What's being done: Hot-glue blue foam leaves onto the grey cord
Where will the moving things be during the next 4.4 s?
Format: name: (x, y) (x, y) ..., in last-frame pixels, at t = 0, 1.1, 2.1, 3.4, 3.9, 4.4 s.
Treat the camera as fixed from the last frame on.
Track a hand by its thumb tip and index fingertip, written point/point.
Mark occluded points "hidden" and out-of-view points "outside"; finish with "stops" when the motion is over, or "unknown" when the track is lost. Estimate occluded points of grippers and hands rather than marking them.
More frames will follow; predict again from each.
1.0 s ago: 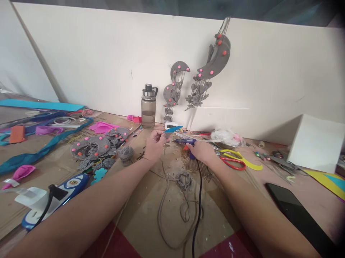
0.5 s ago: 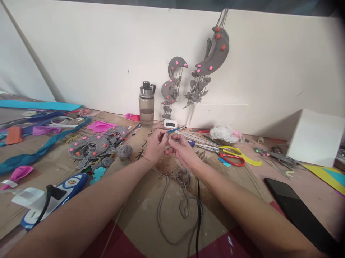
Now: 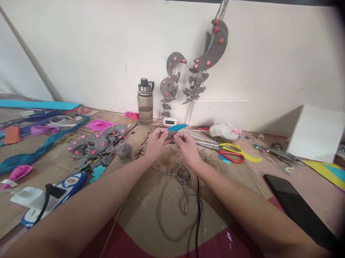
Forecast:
blue foam leaf: (177, 128) (178, 129) (177, 130) (175, 136) stops
left hand: (169, 131)/(169, 133) (170, 132)/(168, 134) (169, 132)/(167, 134) (166, 138)/(164, 138) stops
right hand: (175, 136)/(175, 138) (179, 133)/(179, 137) (179, 134)/(180, 138) (177, 141)/(177, 144) stops

